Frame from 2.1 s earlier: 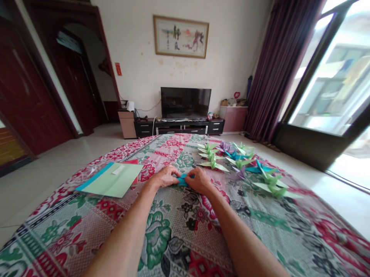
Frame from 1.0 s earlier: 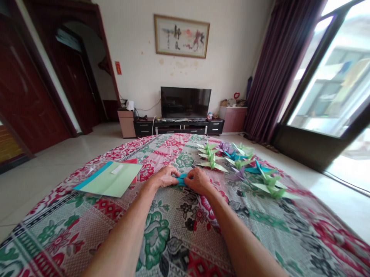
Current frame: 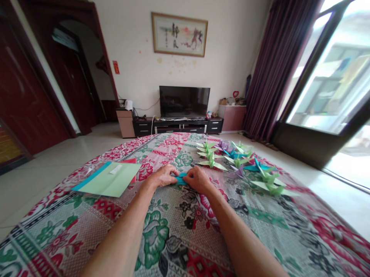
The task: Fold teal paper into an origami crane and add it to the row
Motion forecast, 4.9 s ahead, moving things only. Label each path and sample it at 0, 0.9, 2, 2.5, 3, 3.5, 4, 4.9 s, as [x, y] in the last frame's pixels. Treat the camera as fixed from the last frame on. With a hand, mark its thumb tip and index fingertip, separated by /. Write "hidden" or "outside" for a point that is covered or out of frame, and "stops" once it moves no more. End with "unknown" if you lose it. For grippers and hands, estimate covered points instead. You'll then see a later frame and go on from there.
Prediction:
folded teal origami paper: [181, 179] [180, 179] [182, 179] [180, 179] [183, 180] [185, 179] [189, 179] [188, 178]
left hand: [175, 182]/[179, 177] [174, 176]/[180, 177] [178, 180]/[179, 177] [177, 170]/[178, 169] [181, 177]/[184, 175] stops
right hand: [185, 178]/[189, 183] [186, 178]/[188, 182] [186, 178]/[189, 182] [186, 178]/[188, 182] [186, 177]/[189, 182] [190, 179]/[190, 183] [202, 175]/[195, 173] [189, 179]/[193, 182]

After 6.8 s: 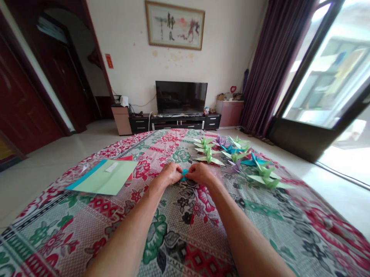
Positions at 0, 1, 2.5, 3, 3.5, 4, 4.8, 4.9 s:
left hand: [180, 177]/[182, 174] [175, 174]/[176, 173] [177, 177]/[174, 181] [179, 177]/[174, 181] [179, 178]/[177, 176] [175, 179]/[170, 183] stops

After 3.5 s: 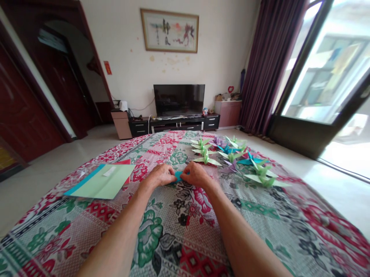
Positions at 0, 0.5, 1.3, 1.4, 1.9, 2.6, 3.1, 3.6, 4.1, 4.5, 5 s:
left hand: [175, 179]/[174, 177] [172, 181]/[167, 184] stops
right hand: [184, 175]/[185, 178] [184, 178]/[187, 182] [183, 178]/[189, 183] [184, 178]/[189, 183] [191, 175]/[190, 180] [188, 179]/[193, 182] [188, 179]/[186, 181] [180, 180]/[183, 181] [189, 181]/[185, 182] [183, 179]/[185, 182] [181, 180]/[185, 181]

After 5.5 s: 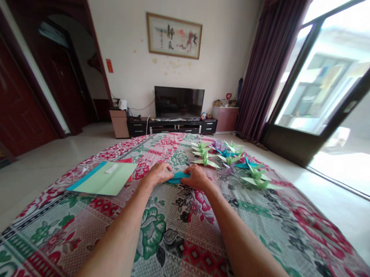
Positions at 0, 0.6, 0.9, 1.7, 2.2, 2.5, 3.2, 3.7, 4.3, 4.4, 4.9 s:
folded teal origami paper: [179, 178] [182, 161] [180, 171] [181, 179] stops
left hand: [172, 176]/[171, 173] [181, 162]/[180, 166] [181, 167]/[182, 169] [177, 175]/[180, 175] [176, 181]/[179, 180] [175, 183]/[177, 184] [176, 182]/[177, 183] [175, 178]/[171, 183] [175, 178]/[171, 182] [175, 178]/[171, 182] [174, 179]/[174, 179]
right hand: [182, 180]/[185, 175] [181, 164]/[181, 164] [187, 159]/[183, 159] [189, 173]/[184, 173] [186, 179]/[179, 179] [184, 183]/[180, 183] [186, 179]/[183, 183] [183, 177]/[185, 183] stops

